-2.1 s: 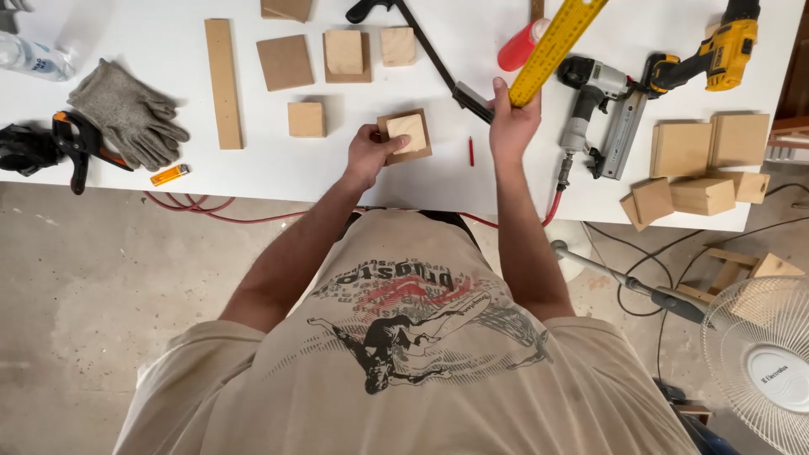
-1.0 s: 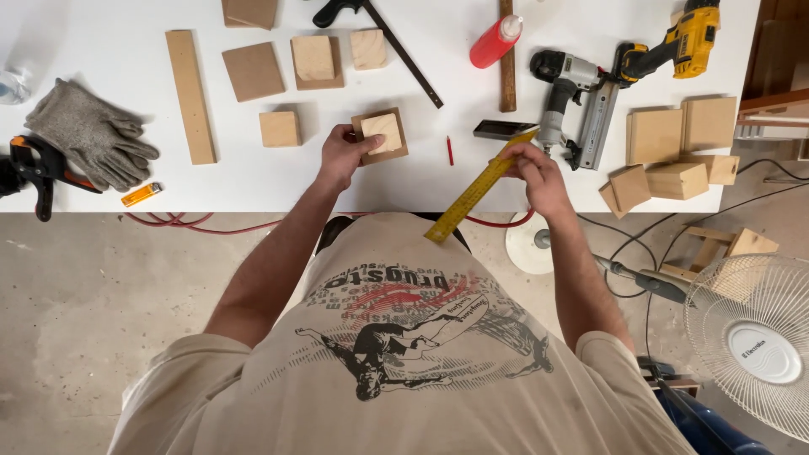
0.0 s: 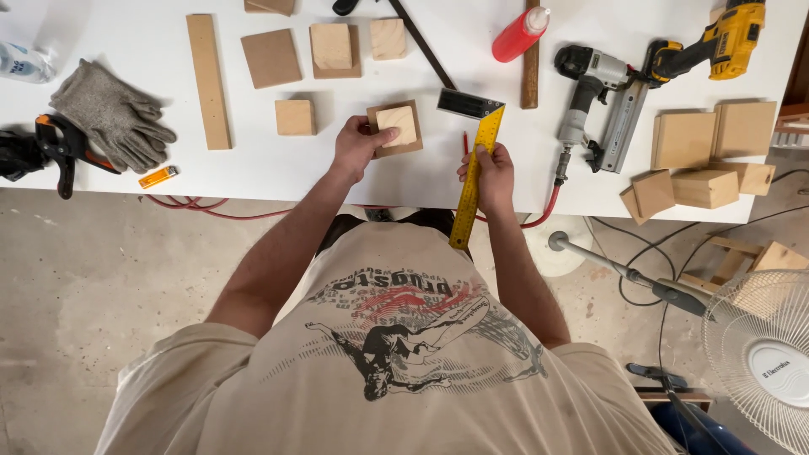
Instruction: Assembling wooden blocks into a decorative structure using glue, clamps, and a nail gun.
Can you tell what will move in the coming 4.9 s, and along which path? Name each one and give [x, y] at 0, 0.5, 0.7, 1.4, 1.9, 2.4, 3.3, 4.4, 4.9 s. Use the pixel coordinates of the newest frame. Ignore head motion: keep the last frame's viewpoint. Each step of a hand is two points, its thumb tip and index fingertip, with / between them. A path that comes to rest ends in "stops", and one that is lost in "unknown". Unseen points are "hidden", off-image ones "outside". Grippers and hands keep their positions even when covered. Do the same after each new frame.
yellow try square with black handle: [480, 152] [467, 158] [484, 152] [489, 146] [505, 148] [510, 136] stops
tiered stack of wooden blocks and square plates: [396, 128] [396, 129] [396, 129] [398, 129] [404, 137] [405, 147] [400, 145] [396, 132] [414, 133]
left hand: [399, 131]/[376, 122] [400, 130]/[377, 122] [401, 130]/[378, 122] [402, 130]/[379, 123] [386, 133]/[369, 147] [395, 148]/[378, 136] [392, 121]/[389, 121] [379, 102]/[375, 102] [407, 103]/[401, 107]
right hand: [482, 147]/[475, 146] [465, 155]/[459, 153] [485, 147]/[480, 145] [492, 141]/[485, 139] [495, 155]/[503, 132] [495, 141]/[506, 119] [425, 134]/[427, 144] [425, 130]/[426, 138] [425, 94]/[431, 116]

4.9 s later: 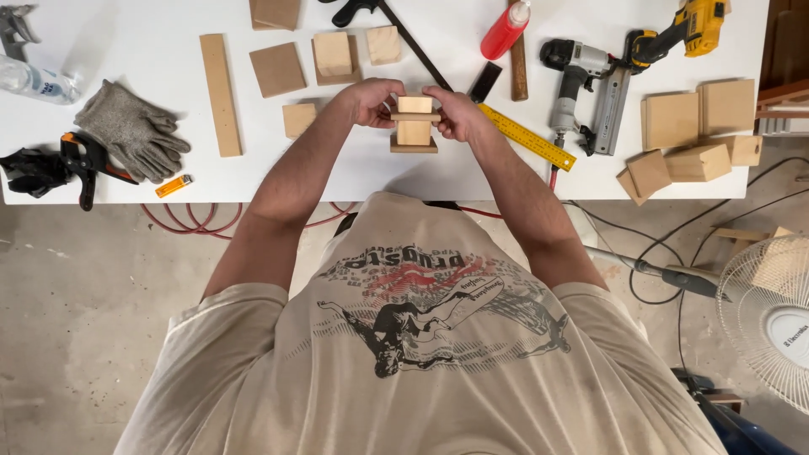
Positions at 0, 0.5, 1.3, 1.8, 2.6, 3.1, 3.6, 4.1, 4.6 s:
tiered stack of wooden blocks and square plates: [413, 125] [415, 129] [408, 128] hidden hidden hidden [411, 128] [413, 100] [412, 108]
left hand: [405, 97]/[399, 103] [406, 104]/[402, 110] [391, 115]/[376, 88] [436, 122]/[440, 108] [418, 82]/[422, 93] [409, 105]/[414, 81] [402, 122]/[390, 125] [401, 132]/[388, 107] [399, 131]/[386, 107]
right hand: [422, 88]/[429, 109] [422, 93]/[429, 113] [420, 94]/[429, 82] [372, 82]/[379, 75] [386, 58]/[387, 47] [403, 79]/[403, 64] [419, 129]/[434, 123] [419, 140]/[439, 101] [422, 142]/[438, 105]

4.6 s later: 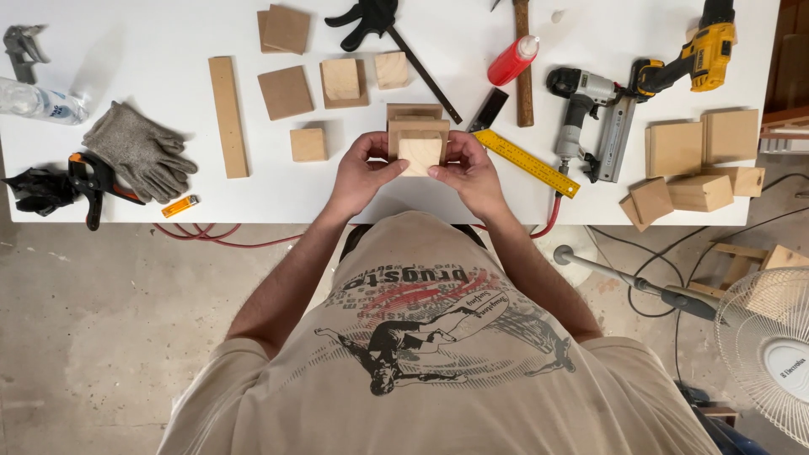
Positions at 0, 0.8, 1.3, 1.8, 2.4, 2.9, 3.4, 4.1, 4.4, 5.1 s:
tiered stack of wooden blocks and square plates: [417, 140] [417, 149] [432, 110] outside outside outside [468, 7] [431, 73] [422, 145] [416, 164]
left hand: [404, 164]/[392, 139] [408, 153]/[392, 129] [423, 151]/[419, 105] outside outside [440, 22]/outside [453, 106]/outside [399, 108]/[375, 58] [381, 141]/[400, 152] [414, 168]/[397, 174]
right hand: [427, 173]/[443, 136] [447, 150]/[442, 147] [469, 92]/[462, 95] [462, 9]/outside outside outside [500, 8]/outside [472, 59]/[469, 67] [442, 124]/[441, 124] [430, 148]/[428, 147]

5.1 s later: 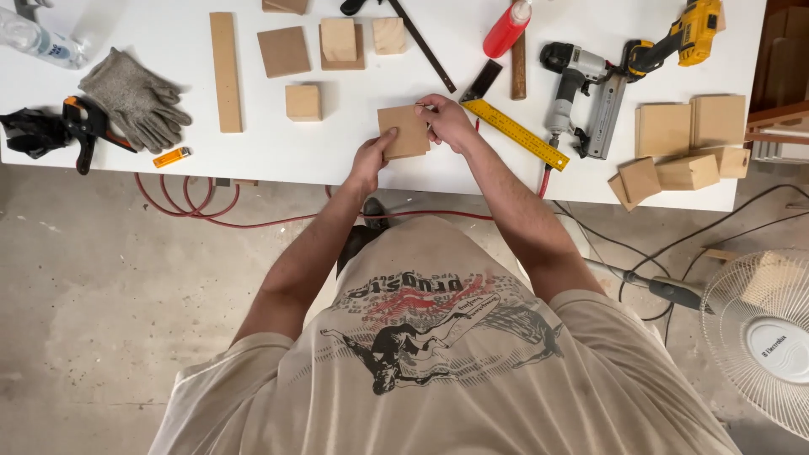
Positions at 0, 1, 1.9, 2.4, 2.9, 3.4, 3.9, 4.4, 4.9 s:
tiered stack of wooden blocks and square plates: [404, 130] [393, 123] [394, 132] [394, 156] [395, 163] [395, 166] [394, 166] [394, 168] [400, 163]
black bar clamp with blue pads: [394, 5] [394, 5] [394, 5] [394, 5] [394, 5] [394, 5] [394, 5] [394, 5] outside
left hand: [399, 123]/[384, 136] [364, 241]/[357, 249] [387, 138]/[371, 134] [390, 162]/[370, 156] [391, 166]/[371, 158] [392, 167]/[372, 159] [389, 166]/[371, 158] [359, 161]/[357, 166] [381, 147]/[373, 143]
right hand: [417, 108]/[415, 108] [447, 282]/[451, 282] [410, 138]/[412, 137] [405, 163]/[419, 160] [404, 172]/[417, 169] [403, 170]/[415, 166] [401, 170]/[413, 166] [437, 135]/[439, 133] [428, 61]/[431, 47]

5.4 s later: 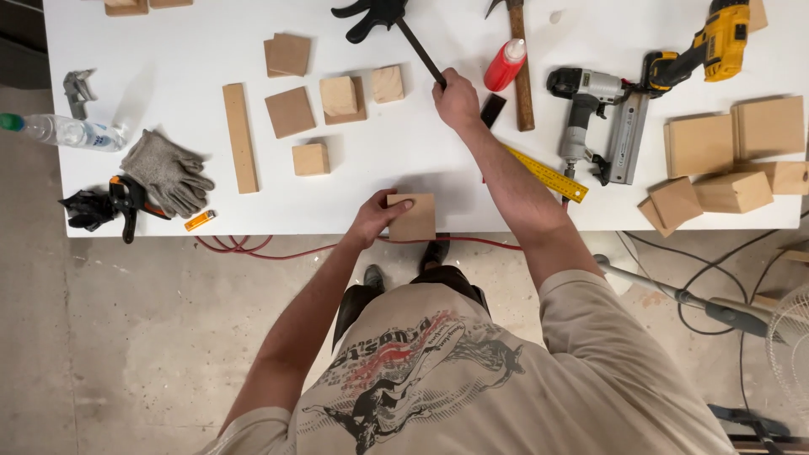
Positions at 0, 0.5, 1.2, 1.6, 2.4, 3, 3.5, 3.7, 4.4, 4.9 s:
black bar clamp with blue pads: [389, 10] [322, 191] [287, 426] [290, 433] [308, 319] [352, 288] [362, 273] [364, 272] [369, 249] [367, 247]
left hand: [409, 203]/[398, 192] [246, 121]/[282, 92] [332, 333]/[337, 305] [320, 338]/[327, 317] [326, 271]/[335, 253] [364, 243]/[385, 226] [370, 245]/[389, 225] [373, 243]/[390, 221] [410, 219]/[414, 198] [405, 216]/[413, 197]
right hand: [439, 85]/[444, 89] [418, 230]/[423, 230] [331, 318]/[354, 305] [320, 322]/[351, 308] [341, 262]/[362, 263] [363, 237]/[378, 240] [369, 230]/[382, 231] [370, 231]/[386, 230] [370, 229]/[387, 229] [363, 229]/[384, 230]

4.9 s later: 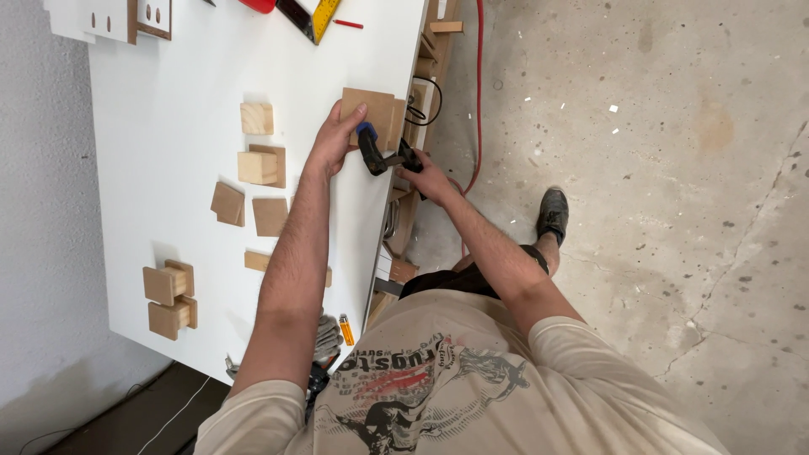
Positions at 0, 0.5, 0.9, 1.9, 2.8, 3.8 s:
left hand: [365, 104]/[358, 96] [368, 106]/[360, 95] [371, 110]/[357, 93] [375, 109]/[363, 97] [374, 107]/[363, 97] [334, 139]/[349, 129]
right hand: [393, 167]/[414, 149] [399, 174]/[414, 154] [397, 178]/[409, 153] [396, 172]/[413, 157] [393, 177]/[411, 178] [438, 92]/[418, 84]

